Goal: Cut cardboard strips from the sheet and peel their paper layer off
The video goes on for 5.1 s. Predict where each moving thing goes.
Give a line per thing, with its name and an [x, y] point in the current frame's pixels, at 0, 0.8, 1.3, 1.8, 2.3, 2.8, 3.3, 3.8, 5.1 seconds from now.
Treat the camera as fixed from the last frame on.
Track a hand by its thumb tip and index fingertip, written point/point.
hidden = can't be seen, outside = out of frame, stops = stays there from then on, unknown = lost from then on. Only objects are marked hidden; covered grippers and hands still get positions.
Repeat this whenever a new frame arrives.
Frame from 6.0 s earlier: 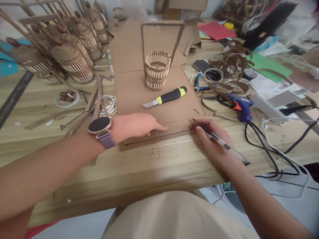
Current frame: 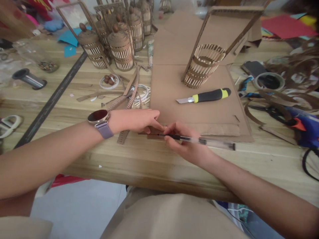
black and clear pen: [195, 140] [183, 141] [203, 140] [241, 125] [181, 100] [175, 104] stops
black and yellow utility knife: [205, 97] [205, 97] [205, 97] [205, 97] [205, 97] [205, 97] [206, 95] [241, 128] [208, 134]
long flat cardboard template strip: [192, 129] [191, 129] [191, 129] [181, 128] [178, 116] [178, 111] stops
left hand: [150, 130]/[157, 133] [149, 130]/[150, 132] [149, 129]/[164, 130] [159, 132]/[164, 131] [171, 118]/[168, 121] [187, 141]/[183, 143] [178, 123]/[175, 126] [183, 136]/[181, 134] [182, 146]/[189, 122]
right hand: [166, 137]/[164, 136] [155, 136]/[155, 137] [174, 136]/[175, 139] [229, 117]/[230, 116] [203, 109]/[192, 109] [200, 151]/[198, 150] [218, 101]/[212, 92] [242, 125]/[236, 136] [206, 138]/[205, 136]

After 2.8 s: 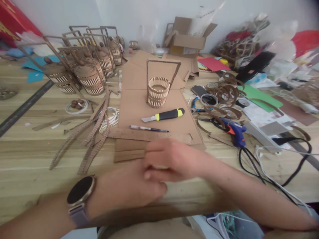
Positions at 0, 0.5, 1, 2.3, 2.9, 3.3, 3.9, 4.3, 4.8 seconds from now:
black and yellow utility knife: [164, 116] [165, 113] [188, 140] [168, 148] [160, 151] [156, 152] [151, 152] [155, 153] [159, 153]
left hand: [150, 158]/[148, 160] [143, 141]/[142, 144] [149, 153]/[147, 151] [148, 163]/[153, 138] unknown
right hand: [144, 170]/[150, 168] [173, 118]/[169, 111] [187, 137]/[188, 147] [166, 152]/[166, 150] [160, 154]/[160, 150] [171, 151]/[161, 153] [159, 158]/[165, 163] [175, 153]/[165, 154] [181, 153]/[169, 154]

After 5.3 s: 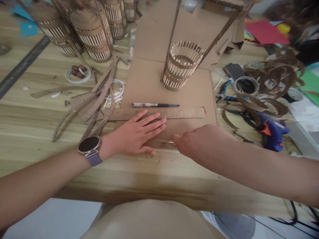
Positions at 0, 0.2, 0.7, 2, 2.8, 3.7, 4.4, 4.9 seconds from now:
black and yellow utility knife: [173, 143] [177, 143] [187, 144] [196, 147] [211, 149] [209, 149] [225, 151] [236, 154]
left hand: [156, 153]/[166, 127] [157, 154]/[165, 127] [156, 154]/[166, 128] [164, 160]/[169, 149] [166, 159]/[169, 148] [190, 162]/[192, 161] [190, 163]/[190, 163] [188, 164]/[189, 163]
right hand: [196, 145]/[182, 144] [197, 147]/[185, 145] [211, 147]/[196, 145] [220, 151]/[205, 147] [235, 148]/[212, 143] [224, 149]/[214, 146] [235, 151]/[219, 143] [236, 154]/[233, 151]

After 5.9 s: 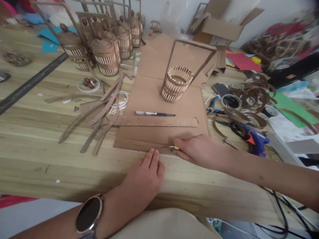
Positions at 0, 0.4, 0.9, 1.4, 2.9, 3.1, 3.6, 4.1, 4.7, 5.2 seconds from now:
black and yellow utility knife: [178, 148] [174, 148] [181, 150] [196, 154] [232, 161] [232, 160] [209, 151] [197, 153] [205, 155] [227, 159]
left hand: [160, 170]/[159, 163] [160, 169]/[159, 161] [161, 164]/[162, 155] [163, 163]/[161, 155] [160, 168]/[161, 155] [161, 168]/[162, 155] [165, 169]/[168, 153] [164, 163]/[169, 152] [161, 161]/[167, 150] [161, 165]/[167, 150]
right hand: [176, 150]/[178, 148] [172, 149]/[174, 147] [185, 148]/[182, 148] [205, 152]/[197, 150] [228, 159]/[228, 160] [227, 160]/[228, 162] [208, 153]/[209, 153] [197, 153]/[195, 150] [213, 153]/[201, 149] [227, 156]/[226, 158]

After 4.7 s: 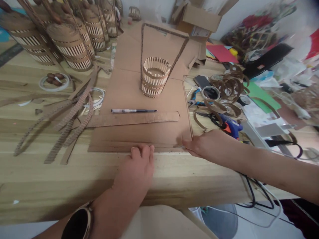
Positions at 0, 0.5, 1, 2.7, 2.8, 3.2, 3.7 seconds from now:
black and yellow utility knife: [186, 147] [206, 149] [225, 145] hidden hidden hidden [107, 142]
left hand: [143, 160]/[149, 147] [144, 164]/[150, 148] [143, 164]/[146, 148] [108, 162]/[106, 150] [107, 162]/[106, 150] [104, 162]/[104, 149] [107, 164]/[104, 149]
right hand: [193, 145]/[183, 142] [206, 146]/[206, 148] [216, 145]/[210, 139] unknown

